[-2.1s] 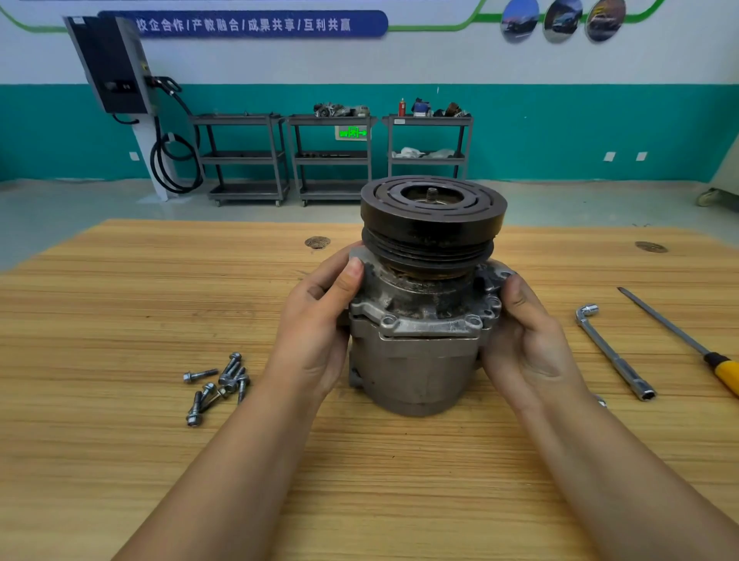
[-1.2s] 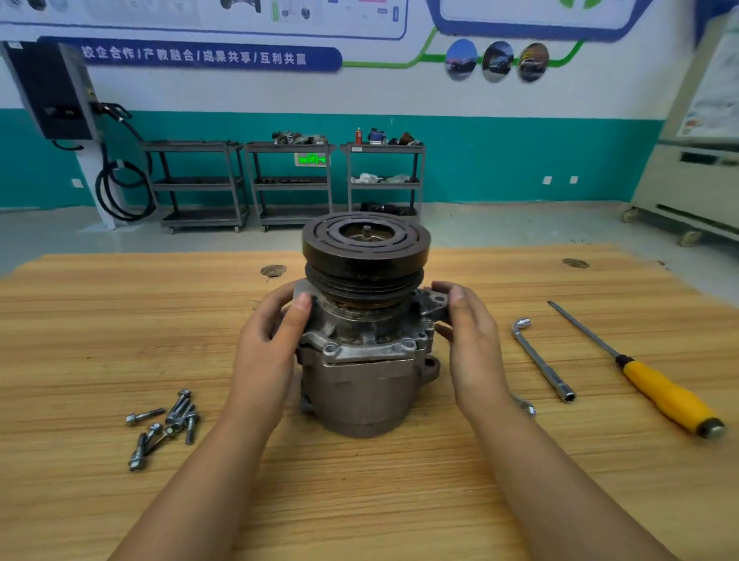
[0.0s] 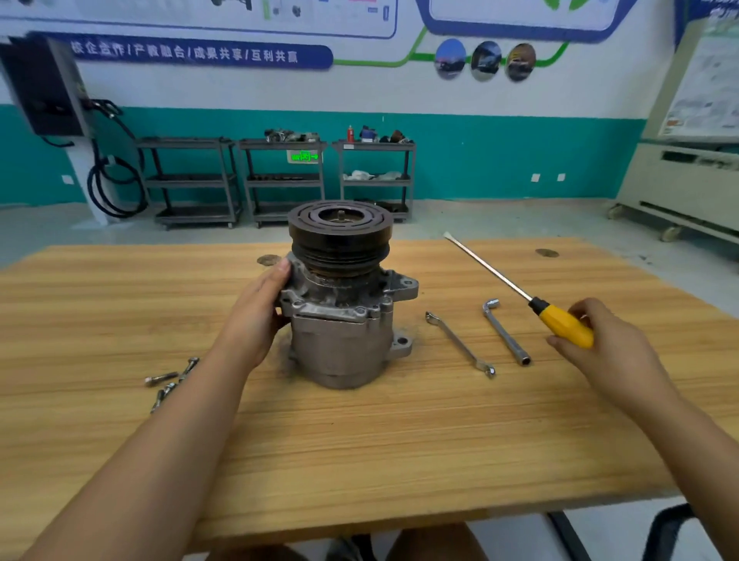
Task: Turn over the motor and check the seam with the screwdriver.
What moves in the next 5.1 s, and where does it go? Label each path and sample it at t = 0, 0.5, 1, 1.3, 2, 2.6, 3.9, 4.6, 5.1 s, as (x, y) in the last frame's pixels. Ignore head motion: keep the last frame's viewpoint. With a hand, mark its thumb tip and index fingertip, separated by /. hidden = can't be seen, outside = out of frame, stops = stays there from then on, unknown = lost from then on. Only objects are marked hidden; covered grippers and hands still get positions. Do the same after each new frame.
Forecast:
grey compressor motor with black pulley: (341, 297) (338, 294) (339, 294) (326, 293) (328, 293) (328, 293) (332, 295) (333, 297) (338, 301)
yellow-handled screwdriver: (535, 303) (547, 339) (559, 339) (537, 335) (514, 331) (504, 342) (515, 346) (561, 339) (560, 340)
left hand: (290, 261)/(311, 256) (278, 242)/(283, 213) (355, 238)/(300, 197) (272, 228)/(259, 216) (343, 275)/(285, 189) (347, 275)/(294, 198) (352, 266)/(290, 196) (313, 347)/(287, 270) (337, 344)/(274, 281)
right hand: (545, 339)/(564, 320) (570, 374)/(580, 348) (582, 372)/(591, 344) (560, 371)/(562, 339) (542, 367)/(548, 330) (532, 377)/(541, 341) (527, 366)/(551, 363) (572, 356)/(586, 357) (456, 296)/(454, 282)

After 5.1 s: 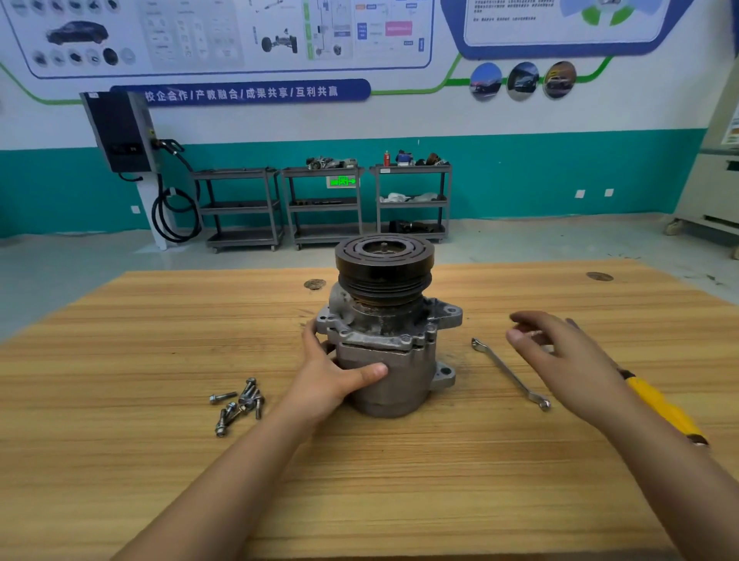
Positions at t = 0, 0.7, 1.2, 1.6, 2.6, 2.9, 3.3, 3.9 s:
grey compressor motor with black pulley: (385, 327) (402, 325) stops
left hand: (387, 371)/(325, 308) (388, 354)/(332, 320) (356, 294)/(361, 294) (347, 297)/(362, 292) (356, 307)/(360, 295) (348, 300)/(363, 291) stops
right hand: (506, 326)/(503, 311) (454, 290)/(441, 292) (463, 298)/(446, 307) (460, 300)/(441, 304) (465, 303)/(447, 308) stops

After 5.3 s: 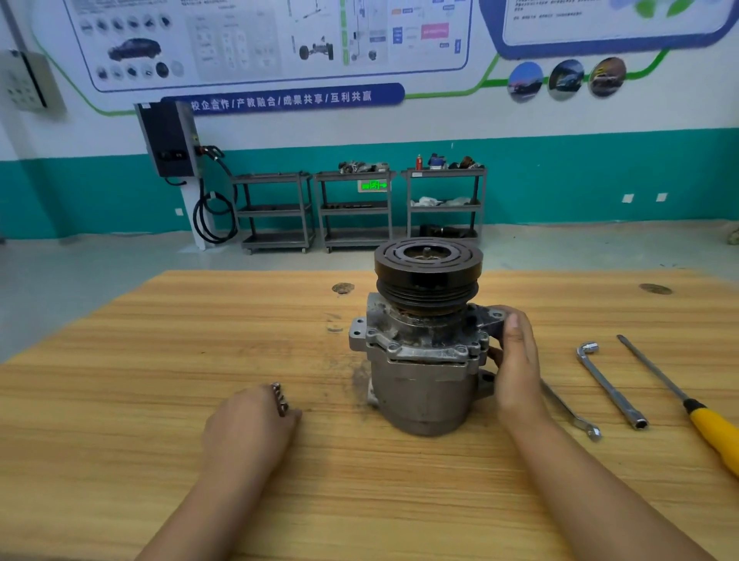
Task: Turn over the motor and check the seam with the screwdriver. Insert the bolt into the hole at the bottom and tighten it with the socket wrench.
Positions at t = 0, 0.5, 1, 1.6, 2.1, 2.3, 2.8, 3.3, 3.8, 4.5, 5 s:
silver flange bolt: hidden hidden hidden hidden (283, 403) (315, 369) (428, 329) (452, 331) (466, 338) (463, 344) (463, 344)
brass-tinted flange bolt: (264, 422) (264, 422) (264, 422) (264, 422) (264, 422) (264, 422) (264, 422) (264, 422) (264, 422) (247, 453) (233, 476)
left hand: (299, 400)/(276, 409) (291, 397)/(276, 407) (292, 399)/(267, 404) (284, 406)/(259, 405) (287, 393)/(272, 403) (319, 364)/(313, 383) (453, 331)/(458, 332) (461, 335)/(448, 324) (467, 343)/(459, 338) (339, 411)/(337, 418) (259, 471)/(258, 456)
right hand: (507, 311)/(480, 311) (502, 313)/(472, 310) (501, 313)/(473, 311) (500, 313)/(472, 313) (500, 314)/(473, 312) (499, 309)/(473, 313) (500, 312)/(473, 313) (497, 314)/(473, 312) (538, 302)/(507, 313) (586, 372)/(591, 358) (578, 373)/(585, 361)

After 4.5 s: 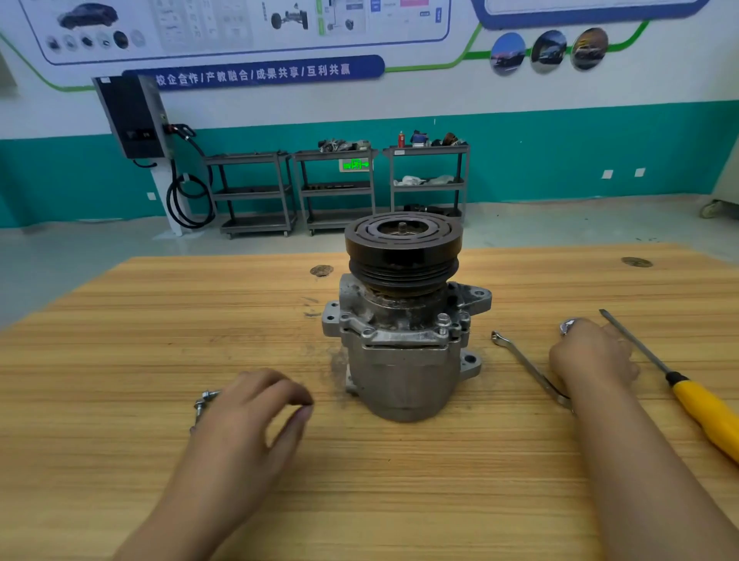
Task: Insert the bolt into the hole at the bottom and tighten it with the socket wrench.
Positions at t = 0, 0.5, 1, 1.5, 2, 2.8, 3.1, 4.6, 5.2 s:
L-shaped chrome socket wrench: (589, 354) (582, 355) (555, 328) (556, 250) (468, 195) (441, 223) (441, 222) (441, 232) (446, 228)
brass-tinted flange bolt: (208, 462) (196, 480) (223, 440) (249, 403) (249, 403) (249, 403) hidden hidden hidden
left hand: (312, 402)/(310, 409) (229, 468)/(227, 453) (248, 409)/(251, 392) (432, 312)/(336, 223) (410, 293)/(346, 222) (381, 246)/(380, 207) (443, 199)/(444, 187) (460, 201)/(450, 206) (458, 211)/(460, 207)
right hand: (569, 348)/(574, 333) (562, 349)/(569, 336) (549, 317)/(557, 305) (555, 246)/(564, 225) (466, 182)/(457, 165) (441, 212)/(424, 198) (442, 220)/(419, 206) (441, 227)/(415, 231) (447, 227)/(413, 222)

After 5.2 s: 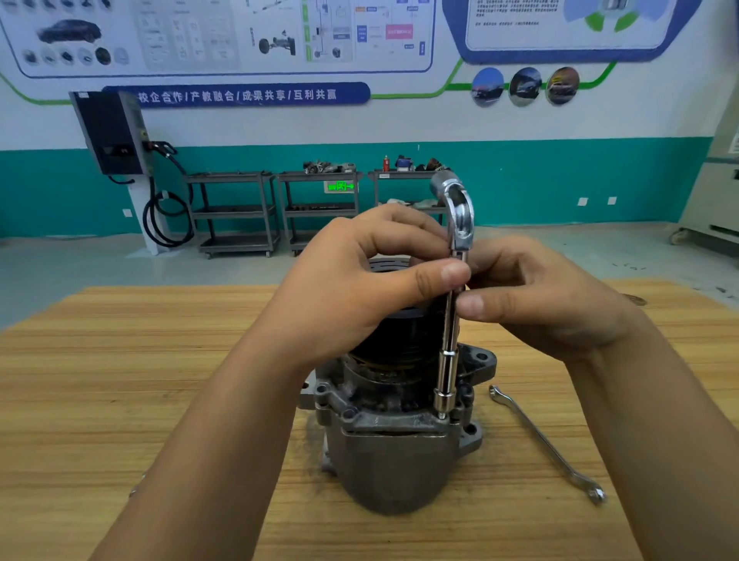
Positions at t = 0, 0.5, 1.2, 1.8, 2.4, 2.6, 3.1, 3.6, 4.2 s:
left hand: (465, 274)/(467, 267) (477, 269)/(465, 260) (466, 278)/(471, 273) (484, 291)/(471, 275) (455, 274)/(468, 270) (482, 291)/(478, 266) (465, 273)/(466, 269) (483, 281)/(475, 273) (476, 277)/(480, 281)
right hand: (454, 298)/(408, 284) (457, 306)/(425, 296) (460, 299)/(416, 296) (456, 340)/(433, 306) (455, 308)/(418, 302) (453, 320)/(425, 301) (458, 302)/(411, 299) (460, 317)/(430, 300) (466, 298)/(424, 303)

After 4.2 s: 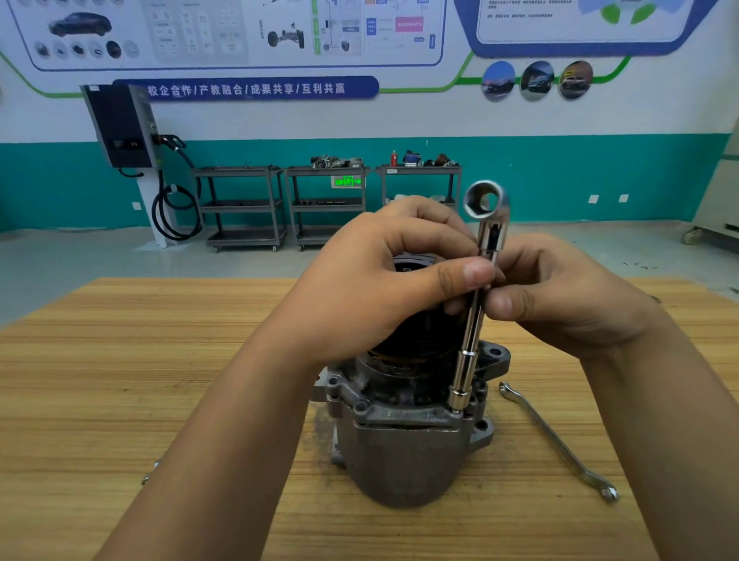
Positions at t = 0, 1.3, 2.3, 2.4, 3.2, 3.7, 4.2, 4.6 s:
left hand: (494, 271)/(498, 275) (484, 264)/(500, 261) (481, 261)/(486, 270) (485, 261)/(491, 268) (488, 266)/(502, 267) (504, 279)/(492, 275) (493, 274)/(496, 269) (484, 272)/(496, 273)
right hand: (485, 291)/(441, 296) (476, 291)/(436, 294) (471, 300)/(429, 292) (471, 303)/(433, 300) (477, 299)/(433, 296) (488, 316)/(453, 302) (481, 300)/(435, 293) (480, 291)/(439, 294)

